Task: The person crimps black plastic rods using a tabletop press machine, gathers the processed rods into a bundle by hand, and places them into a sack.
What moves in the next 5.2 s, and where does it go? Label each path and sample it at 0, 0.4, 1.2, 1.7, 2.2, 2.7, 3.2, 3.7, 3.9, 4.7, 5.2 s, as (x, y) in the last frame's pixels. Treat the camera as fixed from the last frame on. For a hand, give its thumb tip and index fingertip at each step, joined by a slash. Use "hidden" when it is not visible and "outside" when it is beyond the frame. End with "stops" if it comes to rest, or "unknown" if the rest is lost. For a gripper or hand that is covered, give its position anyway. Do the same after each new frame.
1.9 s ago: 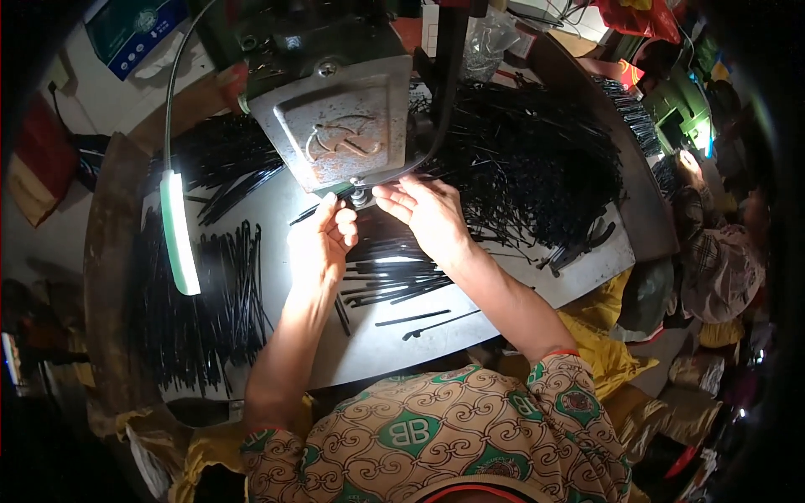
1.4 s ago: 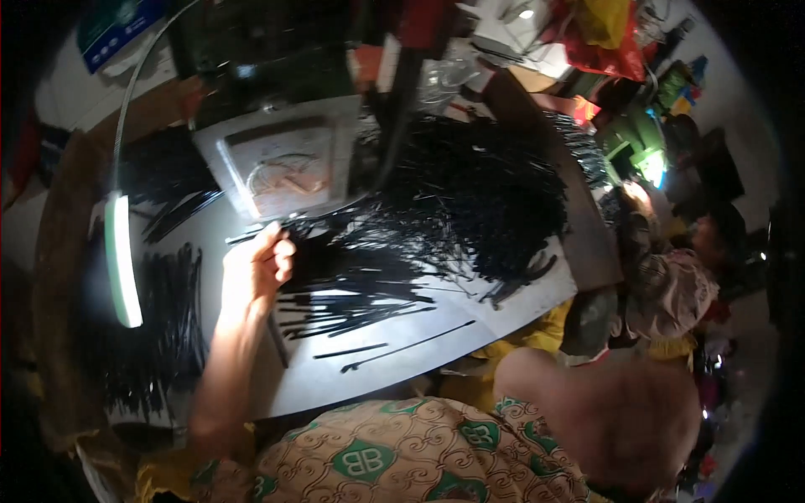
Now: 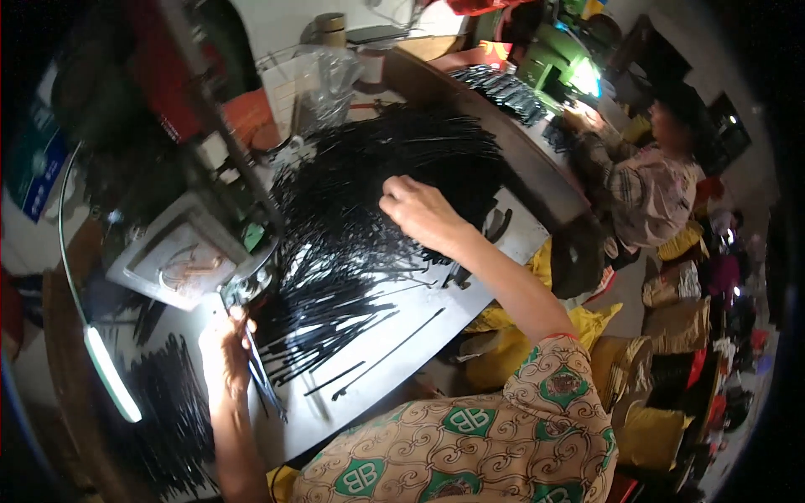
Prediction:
hinged black rod assembly: (252, 352) (247, 358) (257, 359) (256, 358) (256, 356) (258, 356) (260, 351) (258, 349) (258, 350) (262, 350) (219, 380)
thin black hooked rod: hidden hidden (329, 313) (325, 311) (326, 314) (326, 318) (304, 338) (299, 340) (299, 340) (292, 349) hidden
left hand: (234, 315)/(237, 313) (234, 321)/(237, 319) (248, 312)/(253, 312) (248, 309)/(251, 310) (249, 309)/(252, 311) (249, 310)/(251, 313) (249, 304)/(254, 313) (247, 301)/(252, 309) (248, 302)/(251, 309) (249, 297)/(246, 307) (216, 338)/(204, 335)
right hand: (400, 210)/(392, 204) (386, 220)/(383, 213) (261, 283)/(270, 294) (257, 282)/(263, 294) (257, 284)/(268, 296) (258, 284)/(264, 297) (253, 289)/(262, 303) (251, 289)/(263, 305) (252, 289)/(263, 304) (254, 287)/(262, 303) (329, 237)/(330, 243)

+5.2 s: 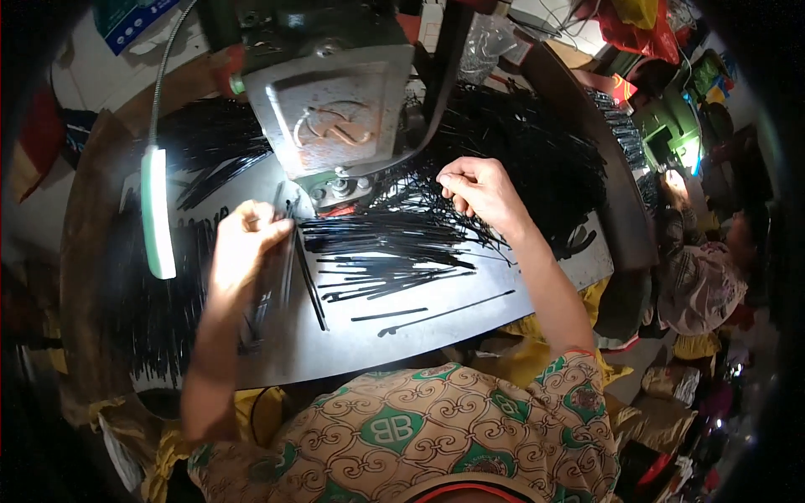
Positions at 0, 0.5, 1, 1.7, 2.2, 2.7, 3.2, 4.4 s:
hinged black rod assembly: hidden hidden (330, 221) (306, 206) (313, 208) (316, 206) (322, 204) (310, 215)
thin black hooked rod: hidden hidden (438, 168) (392, 195) (386, 202) (382, 208) (371, 222) (366, 226)
left hand: (284, 226)/(271, 218) (369, 247)/(370, 236) (340, 232)/(341, 225) (313, 209)/(312, 201) (324, 209)/(321, 199) (325, 204)/(325, 193) (341, 196)/(341, 204) (318, 217)/(311, 210)
right hand: (445, 177)/(442, 183) (426, 195)/(420, 185) (437, 167)/(437, 172) (377, 180)/(371, 184) (387, 172)/(376, 173) (386, 172)/(376, 173) (385, 177)/(375, 181) (358, 194)/(362, 209)

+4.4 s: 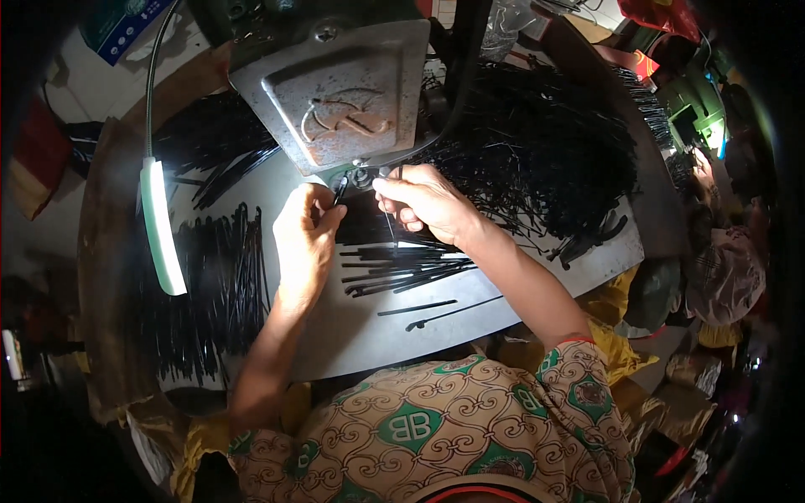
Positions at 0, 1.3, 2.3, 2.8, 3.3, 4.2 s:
hinged black rod assembly: (330, 207) (337, 197) (323, 204) (349, 259) (361, 181) (325, 182)
thin black hooked rod: (389, 216) (389, 215) (383, 212) (367, 214) hidden hidden
left hand: (338, 209)/(330, 202) (342, 201)/(341, 184) (331, 207)/(329, 200) (364, 243)/(365, 258) (370, 221)/(372, 210) (321, 173)/(339, 179)
right hand: (379, 184)/(384, 199) (372, 180)/(377, 195) (372, 179)/(379, 196) (370, 189)/(363, 201) (421, 148)/(405, 153) (417, 149)/(402, 154)

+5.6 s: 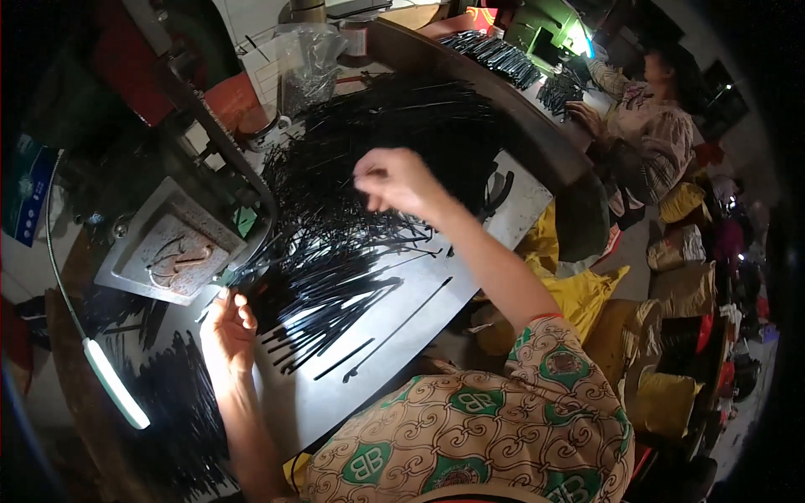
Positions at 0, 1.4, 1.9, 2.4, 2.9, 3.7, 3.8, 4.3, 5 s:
hinged black rod assembly: (220, 299) (261, 348) (262, 345) (263, 345) (263, 344) (263, 343) (260, 349) (267, 334) (267, 334)
thin black hooked rod: (367, 176) (327, 290) (323, 290) (324, 293) (325, 294) (328, 300) (327, 310) (301, 322) (299, 325)
left hand: (220, 290)/(230, 289) (251, 307)/(252, 303) stops
right hand: (359, 184)/(360, 179) (255, 265)/(274, 278) (253, 264)/(271, 274) (254, 267)/(275, 277) (255, 265)/(271, 276) (259, 270)/(266, 281) (265, 276)/(273, 285) (252, 276)/(262, 287) (252, 274)/(259, 286)

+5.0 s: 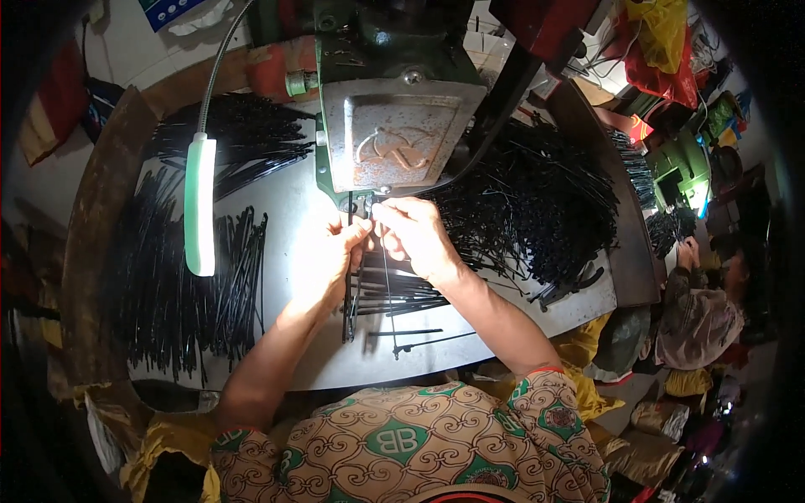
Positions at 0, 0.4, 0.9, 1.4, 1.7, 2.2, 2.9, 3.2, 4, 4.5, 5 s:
bundle of black rods: (191, 279) (191, 279) (191, 279) (191, 279) (191, 279) (191, 279) (191, 279) (191, 292) (209, 295) (220, 284) (221, 287)
left hand: (368, 222)/(368, 226) (364, 219)/(363, 230) (207, 240)/(189, 220) (153, 281)/(145, 262) (107, 343)/(99, 332) (122, 358)/(119, 347) (121, 365)/(118, 355) (121, 363)/(120, 354) (141, 360)/(143, 359) (142, 270)/(127, 277) (140, 252)/(145, 278)
right hand: (378, 209)/(376, 223) (376, 207)/(373, 220) (313, 277)/(319, 281) (227, 289)/(238, 283) (220, 264)/(230, 258) (146, 200)/(157, 181) (132, 207)/(141, 204) (126, 215)/(135, 210) (137, 290)/(142, 276) (218, 243)/(218, 230) (285, 268)/(298, 265)

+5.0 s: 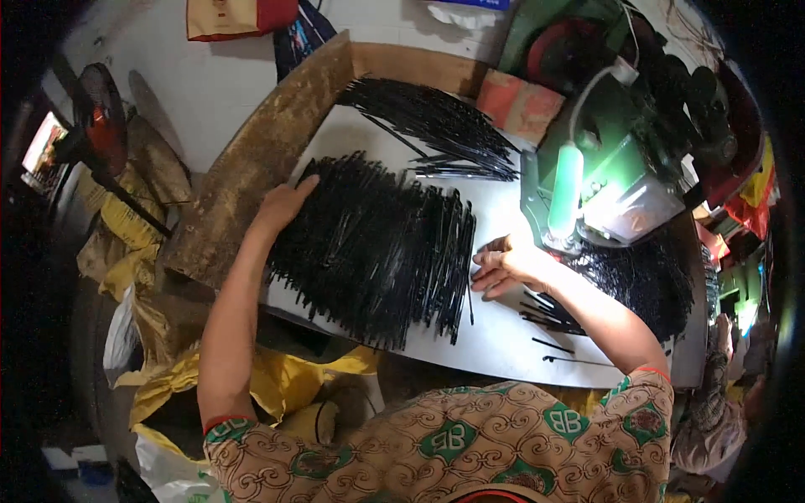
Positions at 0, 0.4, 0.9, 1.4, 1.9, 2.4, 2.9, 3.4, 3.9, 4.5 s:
bundle of black rods: (371, 251) (372, 246) (345, 261) (359, 272) (369, 272) (363, 183) (364, 205) (366, 241) (322, 244) (394, 260)
left hand: (316, 179)/(295, 206) (387, 201)/(344, 202) (345, 221)/(334, 224) (344, 241)/(348, 246) (356, 249)/(363, 247) (369, 202)/(318, 151) (369, 273)/(320, 203) (351, 253)/(352, 233) (292, 255)/(306, 238) (372, 268)/(378, 252)
right hand: (479, 257)/(477, 261) (408, 227)/(407, 242) (356, 223)/(349, 233) (354, 229)/(344, 240) (370, 219)/(355, 234) (387, 167)/(373, 142) (370, 263)/(359, 204) (347, 234)/(354, 223) (300, 230)/(319, 213) (382, 245)/(389, 230)

